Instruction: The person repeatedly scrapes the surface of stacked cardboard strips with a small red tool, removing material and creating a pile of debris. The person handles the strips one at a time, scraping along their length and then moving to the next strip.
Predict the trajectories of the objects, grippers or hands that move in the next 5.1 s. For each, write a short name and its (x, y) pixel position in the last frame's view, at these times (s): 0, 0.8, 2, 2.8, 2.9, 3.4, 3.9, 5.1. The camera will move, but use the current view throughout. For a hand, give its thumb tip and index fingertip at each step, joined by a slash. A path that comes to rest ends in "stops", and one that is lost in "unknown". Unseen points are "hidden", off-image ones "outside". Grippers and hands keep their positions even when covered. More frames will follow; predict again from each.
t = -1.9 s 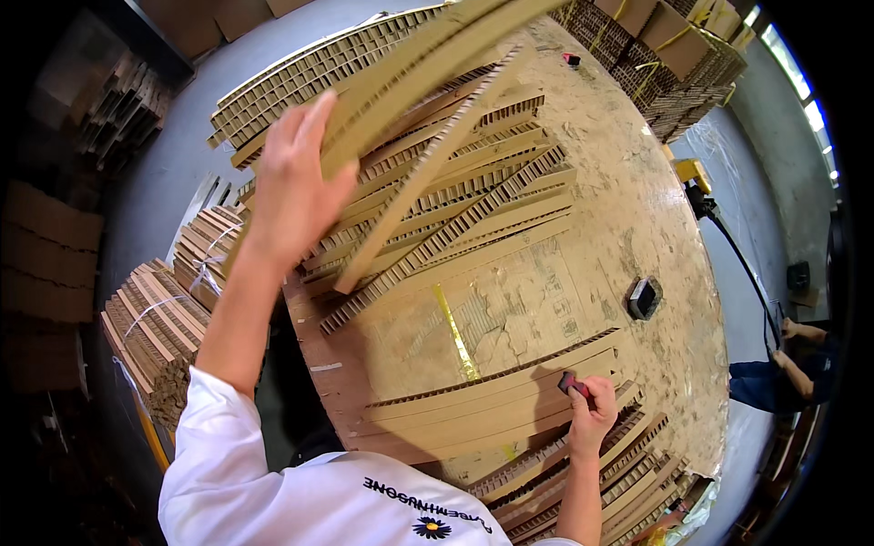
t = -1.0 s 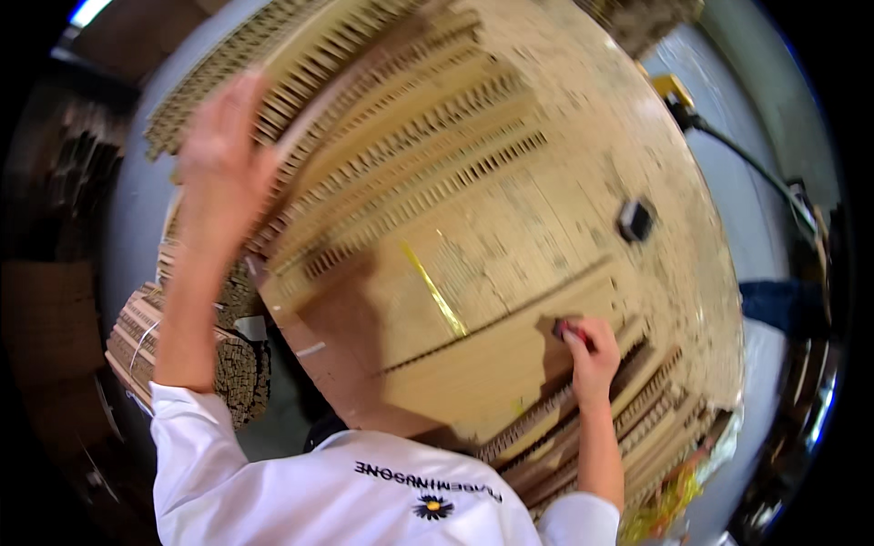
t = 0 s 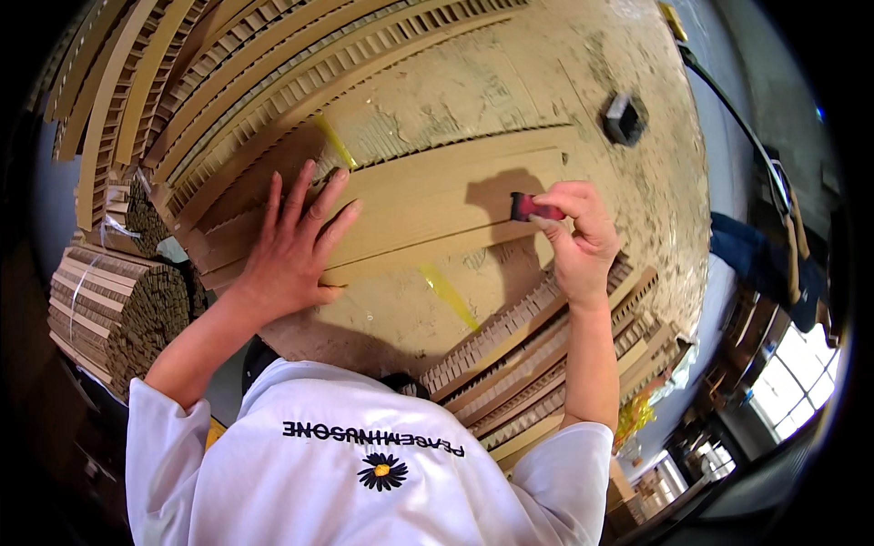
small red stamp tool: (530, 207) (478, 160) (474, 157) (488, 184) (484, 184) (480, 181) (479, 182) (491, 199)
honeycomb cardboard strip: (389, 179) (387, 194) (387, 188) (389, 185) (388, 185) (388, 187) (384, 191) (378, 164)
honeycomb cardboard strip: (392, 202) (389, 215) (380, 197) (380, 197) (380, 197) (378, 197) (378, 202) (376, 186)
honeycomb cardboard strip: (397, 243) (393, 252) (380, 231) stops
left hand: (332, 289)/(347, 205) (364, 293)/(336, 209) (350, 181)/(349, 170) (350, 177)/(347, 172) (350, 177)/(347, 172) (354, 183)/(349, 172) (335, 225)/(337, 176) (290, 221)/(308, 160)
right hand: (530, 219)/(537, 201) (482, 173)/(481, 153) (475, 166)/(474, 149) (500, 194)/(488, 178) (494, 196)/(484, 178) (486, 192)/(480, 174) (484, 191)/(476, 175) (497, 210)/(492, 194)

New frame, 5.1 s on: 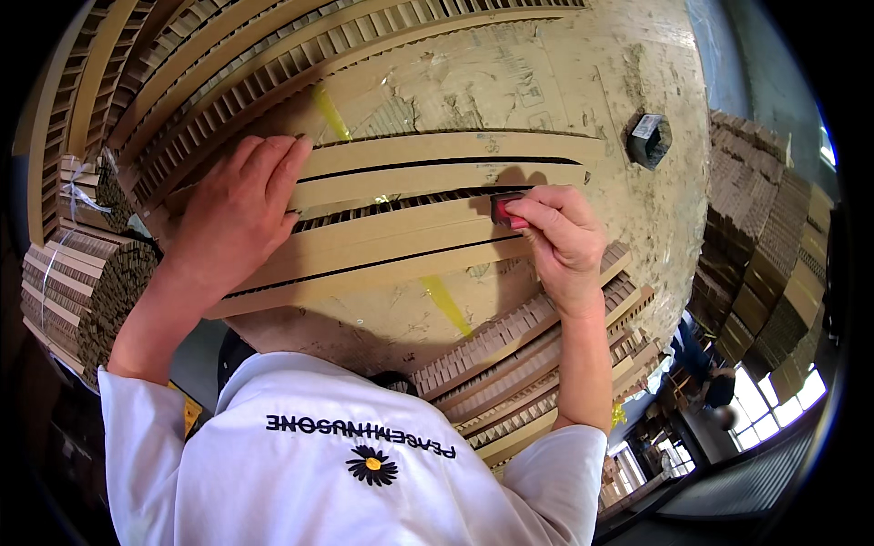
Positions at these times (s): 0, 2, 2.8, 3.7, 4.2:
small red stamp tool: (509, 210) (493, 206) (528, 226) (504, 226) (503, 226)
honeycomb cardboard strip: (389, 225) (367, 225) (381, 223) (384, 217) (376, 218)
left hand: (278, 213)/(307, 144) (319, 229)/(325, 207) (324, 228)/(325, 219) (341, 252)/(346, 237) (335, 264)/(340, 232)
right hand: (512, 222)/(514, 206) (497, 210)/(497, 202) (532, 236)/(536, 222) (508, 239)/(509, 227) (506, 236)/(507, 225)

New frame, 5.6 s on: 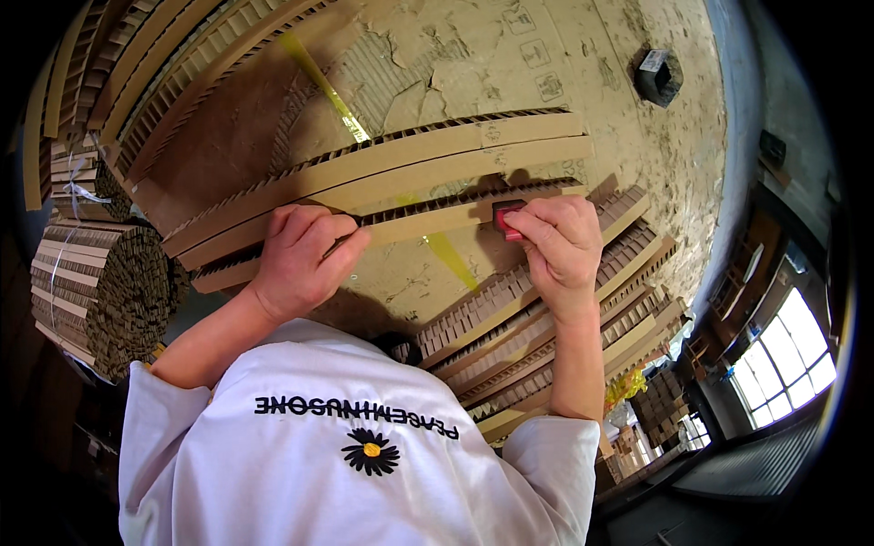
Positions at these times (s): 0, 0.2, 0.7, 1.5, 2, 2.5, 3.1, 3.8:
small red stamp tool: (509, 218) (507, 216) (506, 214) (494, 215) (652, 332) (491, 421) (514, 337) (506, 344)
honeycomb cardboard strip: (371, 160) (371, 160) (371, 160) (389, 145) (362, 136) hidden hidden hidden
honeycomb cardboard strip: (377, 187) (377, 187) (377, 187) (397, 172) (377, 163) hidden hidden hidden
honeycomb cardboard strip: (392, 229) (393, 228) (396, 226) (428, 228) (378, 302) hidden hidden hidden
honeycomb cardboard strip: hidden hidden hidden hidden hidden (495, 270) (495, 270) (465, 274)
right hand: (522, 229)/(514, 219) (520, 225)/(512, 216) (512, 225)/(510, 214) (499, 221)/(502, 212) (651, 346)/(660, 340) (490, 425)/(496, 419) (517, 356)/(532, 337) (506, 348)/(526, 334)

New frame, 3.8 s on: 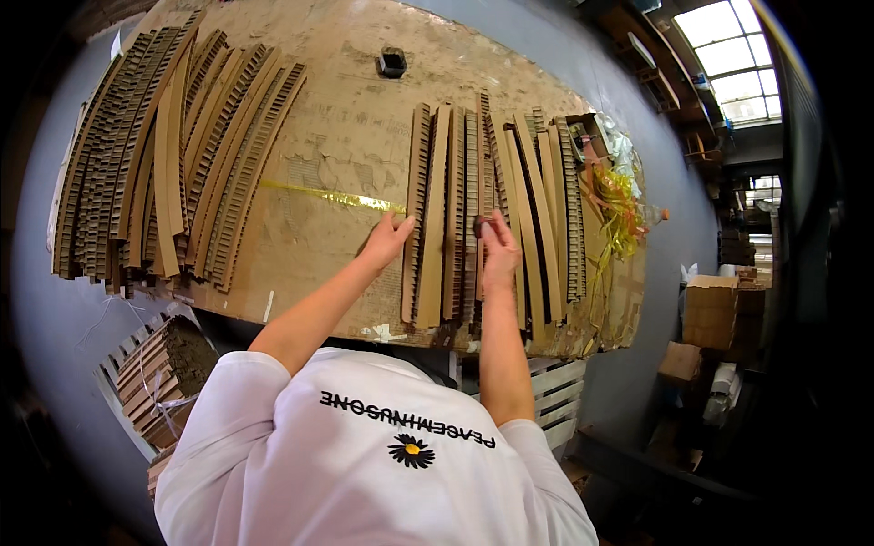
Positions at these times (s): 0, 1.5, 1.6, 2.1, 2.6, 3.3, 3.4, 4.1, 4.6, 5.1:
small red stamp tool: (482, 227) (444, 224) (449, 224) (439, 225) stops
honeycomb cardboard strip: (414, 212) (336, 194) (336, 194) (336, 194) (303, 183) (324, 177) (324, 176) (373, 172) stops
honeycomb cardboard strip: (434, 216) (341, 200) (357, 183) (332, 181) stops
honeycomb cardboard strip: hidden hidden hidden hidden (335, 187) (335, 187) (335, 187) (339, 190) (272, 163) (269, 166)
honeycomb cardboard strip: hidden (427, 224) (427, 224) (406, 203) (403, 216) stops
left hand: (414, 219)/(392, 214) (385, 253)/(382, 229) (368, 241)/(364, 214) (388, 242)/(387, 211) (276, 215)/(281, 188) (286, 213)/(289, 190) (280, 212)/(286, 190) (329, 238)/(318, 222) (265, 193)/(255, 177) (260, 193)/(248, 180)
right hand: (481, 225)/(487, 213) (452, 220)/(445, 212) (455, 223)/(449, 214) (447, 222)/(440, 213) (446, 224)/(441, 217) stops

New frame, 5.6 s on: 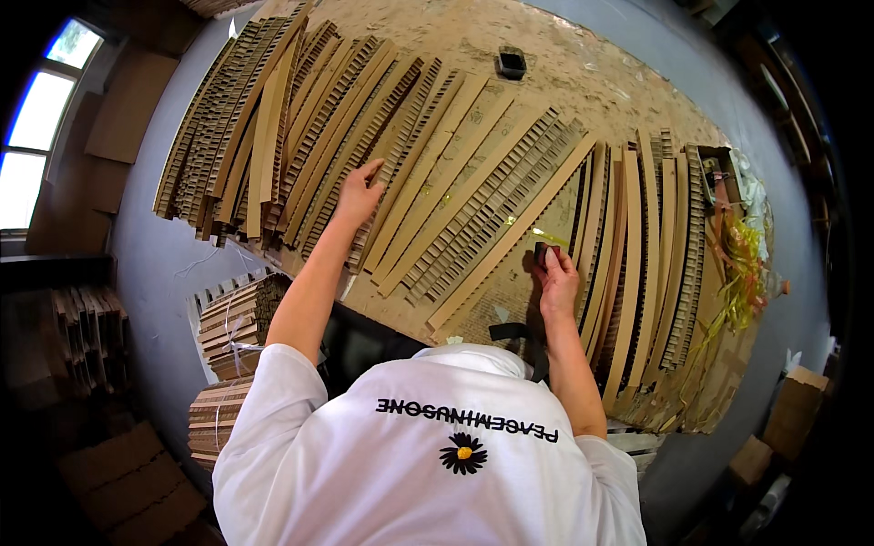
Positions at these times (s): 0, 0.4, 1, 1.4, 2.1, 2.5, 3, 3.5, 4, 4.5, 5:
small red stamp tool: (544, 254) (542, 252) (540, 249) (539, 251) (537, 250) (535, 249) (546, 246) (554, 239) (548, 234) (544, 232) (533, 230)
honeycomb cardboard strip: (477, 203) (477, 203) (477, 203) (477, 200) (500, 213) (487, 211) (370, 154) (378, 155) hidden hidden hidden
honeycomb cardboard strip: (494, 213) (494, 213) (494, 213) (494, 213) (494, 213) (494, 213) (494, 213) (494, 213) (393, 128) (400, 133) (440, 152)
left hand: (380, 185)/(383, 162) (382, 187)/(374, 169) (390, 196)/(386, 174) (449, 282)/(436, 256) (463, 287)/(457, 268) (455, 274)/(450, 259) (362, 186)/(358, 162) (493, 270)/(483, 246) (384, 174)/(371, 159) (391, 163)/(378, 148) (426, 181)/(414, 168)
right hand: (550, 251)/(548, 245) (547, 247)/(545, 240) (545, 246)/(543, 239) (545, 246)/(543, 240) (541, 246)/(539, 240) (540, 247)/(538, 241) (552, 244)/(549, 236) (565, 239)/(559, 230) (559, 233)/(554, 223) (552, 230)/(550, 217) (544, 225)/(541, 212)

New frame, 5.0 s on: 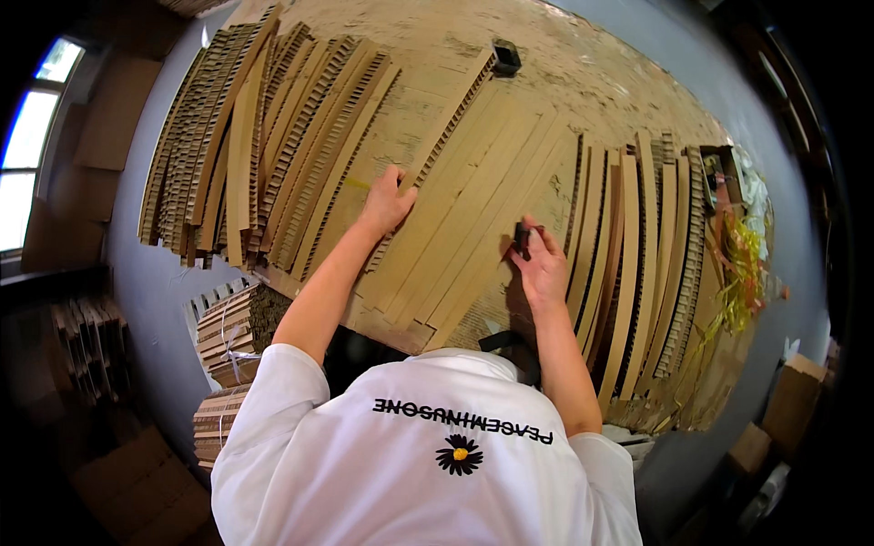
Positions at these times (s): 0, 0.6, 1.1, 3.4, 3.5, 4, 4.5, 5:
small red stamp tool: (523, 239) (495, 249) (533, 85) (417, 132) (417, 132) (417, 133) (430, 80) (440, 127)
honeycomb cardboard strip: (426, 153) (391, 154) hidden hidden hidden hidden hidden hidden
left hand: (411, 188)/(398, 175) (370, 203)/(357, 181) (393, 208)/(366, 185) (384, 192)/(370, 174) stops
right hand: (535, 235)/(532, 220) (505, 242)/(501, 229) (531, 87)/(534, 84) (424, 129)/(412, 124) (425, 127)/(411, 122) (425, 131)/(412, 126) (437, 88)/(423, 78) (449, 126)/(435, 120)

